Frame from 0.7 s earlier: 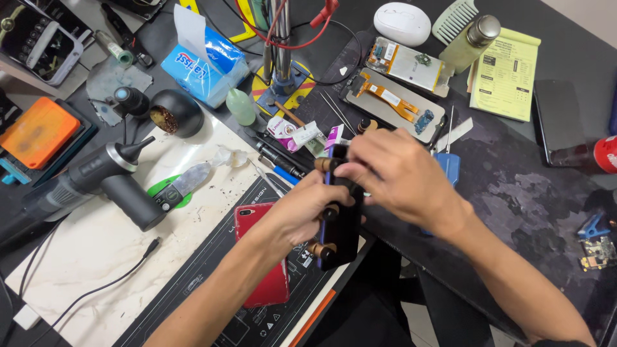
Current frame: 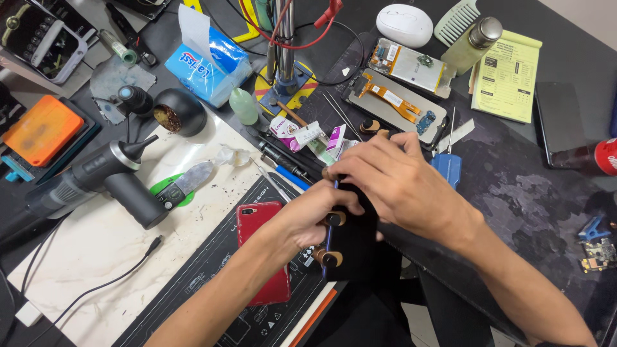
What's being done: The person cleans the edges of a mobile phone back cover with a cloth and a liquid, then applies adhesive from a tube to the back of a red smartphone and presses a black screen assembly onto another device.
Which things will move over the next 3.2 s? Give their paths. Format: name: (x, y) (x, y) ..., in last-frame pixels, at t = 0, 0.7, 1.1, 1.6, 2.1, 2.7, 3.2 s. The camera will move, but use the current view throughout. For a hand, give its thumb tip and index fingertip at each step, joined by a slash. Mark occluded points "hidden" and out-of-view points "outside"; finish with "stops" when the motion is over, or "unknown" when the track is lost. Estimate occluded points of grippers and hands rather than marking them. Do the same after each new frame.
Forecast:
black-screen phone with blue frame: (351, 227) (310, 174) (311, 171) (308, 156) (329, 189) (300, 172) (278, 158)
small bronze screw clamp: (348, 147) (364, 133) (365, 137) (361, 144) stops
small bronze screw clamp: (334, 219) (290, 191) (291, 187) (304, 203) (318, 222) (383, 152) hidden
small bronze screw clamp: (328, 258) (303, 230) (305, 224) (336, 228) (330, 255) (298, 210) (290, 206)
left hand: (360, 207)/(374, 198) (312, 160)/(336, 130) (309, 147)/(336, 120) (332, 155)/(320, 123) (344, 155)/(351, 165) (295, 118)/(312, 137) (283, 135)/(290, 112)
right hand: (354, 184)/(339, 165) (371, 144)/(370, 131) (367, 147)/(368, 135) (318, 211)/(337, 202) (345, 232)/(326, 217) (395, 163)/(398, 144) (378, 154)/(398, 148)

